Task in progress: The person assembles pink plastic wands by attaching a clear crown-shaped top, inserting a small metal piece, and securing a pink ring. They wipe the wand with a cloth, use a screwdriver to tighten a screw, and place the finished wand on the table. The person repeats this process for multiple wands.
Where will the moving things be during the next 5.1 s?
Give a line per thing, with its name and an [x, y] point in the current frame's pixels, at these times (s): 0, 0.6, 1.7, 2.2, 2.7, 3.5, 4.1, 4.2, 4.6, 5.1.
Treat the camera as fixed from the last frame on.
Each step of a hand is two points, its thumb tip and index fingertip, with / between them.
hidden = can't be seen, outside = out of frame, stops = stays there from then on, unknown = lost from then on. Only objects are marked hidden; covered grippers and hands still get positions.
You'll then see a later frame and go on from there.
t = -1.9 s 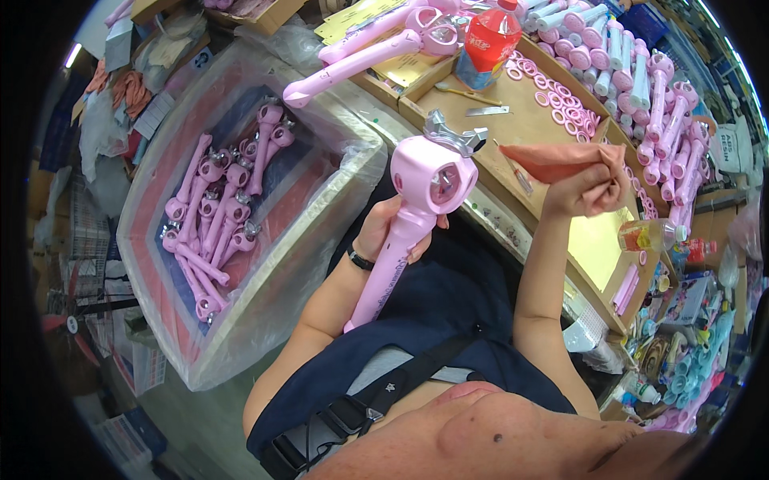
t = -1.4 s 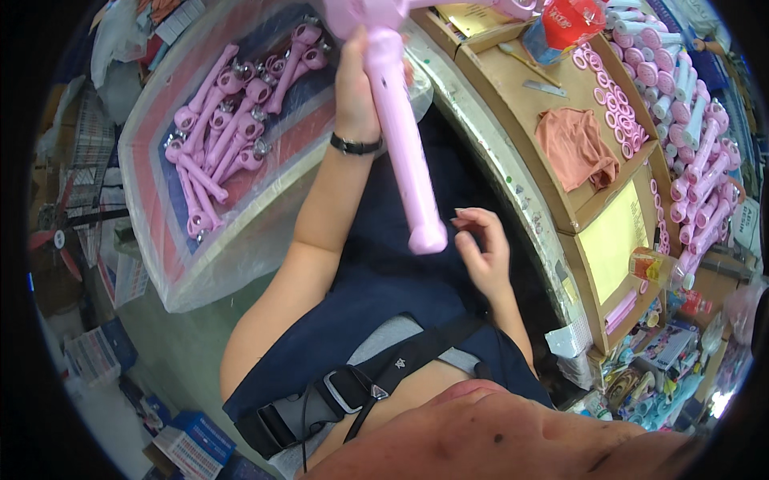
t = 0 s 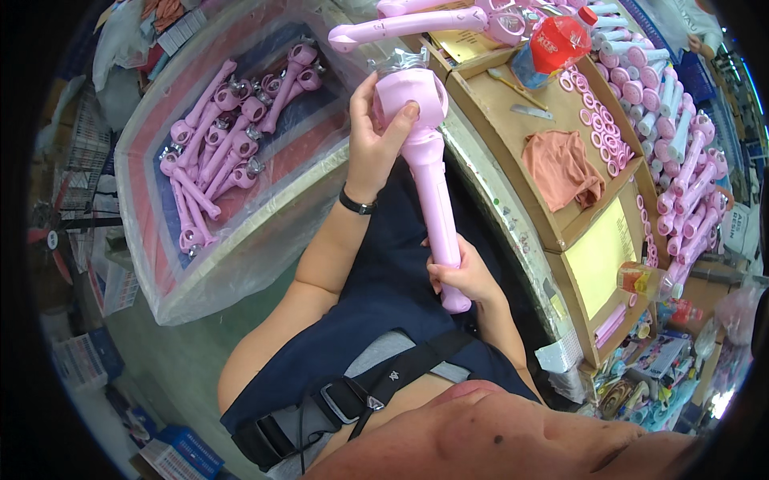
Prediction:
pink wand with silver crown: [425, 162] [444, 160] [422, 176] [398, 165] [404, 149] [411, 153] [420, 152] [419, 149] [418, 130] [392, 155]
salmon wiping cloth: [561, 169] [561, 169] [561, 169] [559, 165] [545, 119] stops
small screwdriver: [548, 184] [548, 184] [548, 184] [548, 184] [548, 184] [529, 212] [487, 173] [489, 172] [490, 183] [532, 204]
left hand: [412, 108]/[375, 76] [393, 105]/[387, 81] [365, 133]/[432, 126] [342, 127]/[408, 121] [397, 119]/[413, 107] [369, 114]/[434, 126] [404, 120]/[428, 118] [410, 124]/[422, 113] [430, 146]/[416, 115] [397, 163]/[409, 146]
right hand: [430, 271]/[426, 244] [438, 250]/[454, 212] [429, 263]/[439, 227] [578, 166]/[590, 158] [564, 174]/[573, 171] [537, 228]/[552, 219] [487, 193]/[500, 178] [491, 190]/[505, 176] [500, 183]/[490, 207] [541, 212]/[530, 207]

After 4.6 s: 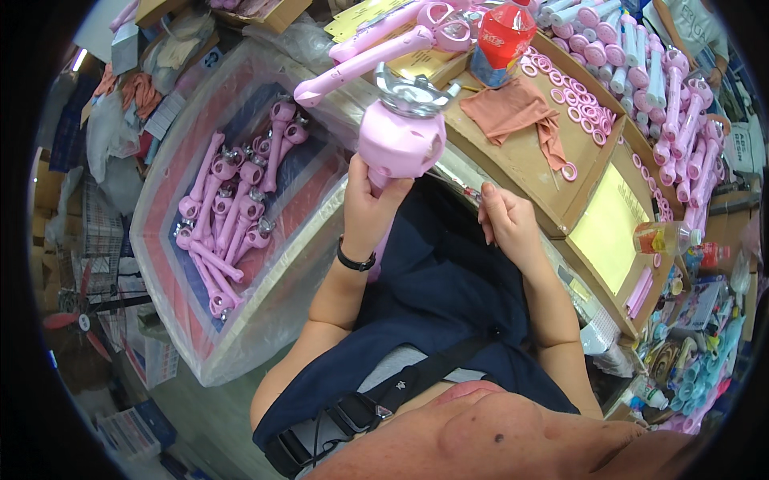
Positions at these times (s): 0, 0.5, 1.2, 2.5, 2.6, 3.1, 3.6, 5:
pink wand with silver crown: [392, 162] [376, 191] [416, 194] [369, 172] [372, 173] [380, 177] [382, 169] [395, 177]
small screwdriver: [471, 192] [520, 200] hidden [424, 218] [471, 206] [458, 208] [462, 198] hidden
left hand: [405, 174]/[387, 149] [381, 198]/[391, 178] [426, 222]/[428, 188] [327, 159]/[374, 129] [330, 160]/[374, 131] [353, 171]/[380, 148] [387, 186]/[367, 149] [366, 174]/[408, 155]
right hand: [481, 189]/[480, 214] [531, 204]/[521, 202] [465, 151]/[473, 114] [438, 250]/[437, 228] [469, 229]/[470, 210] [464, 224]/[475, 209] [475, 204]/[468, 189] [401, 291]/[405, 253]

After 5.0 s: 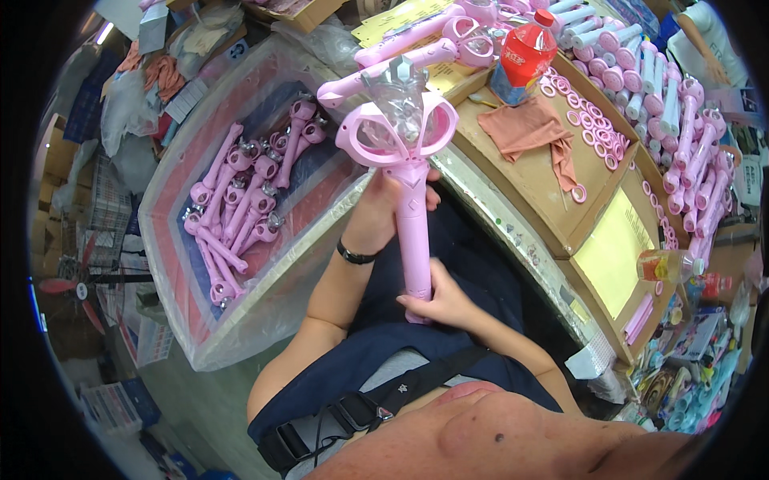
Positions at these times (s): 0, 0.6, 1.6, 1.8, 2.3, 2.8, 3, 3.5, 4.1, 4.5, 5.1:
pink wand with silver crown: [408, 184] [418, 183] [399, 197] [423, 181] [415, 185] [397, 198] [393, 201] [400, 201] stops
small screwdriver: hidden hidden hidden [462, 240] [466, 242] [557, 183] [551, 178] stops
left hand: [381, 177]/[423, 163] [430, 197]/[430, 161] [344, 174]/[404, 134] [373, 148]/[349, 117] [388, 151]/[347, 116] [338, 176]/[390, 150] [334, 174]/[386, 149] [345, 173]/[389, 151] [348, 176]/[393, 152] stops
right hand: [404, 296]/[411, 260] [413, 290]/[421, 267] [426, 299]/[428, 268] [440, 284]/[450, 254] [444, 284]/[456, 253] [542, 203]/[556, 183] [607, 205]/[611, 196] [618, 206]/[629, 203] [622, 210]/[627, 206] stops

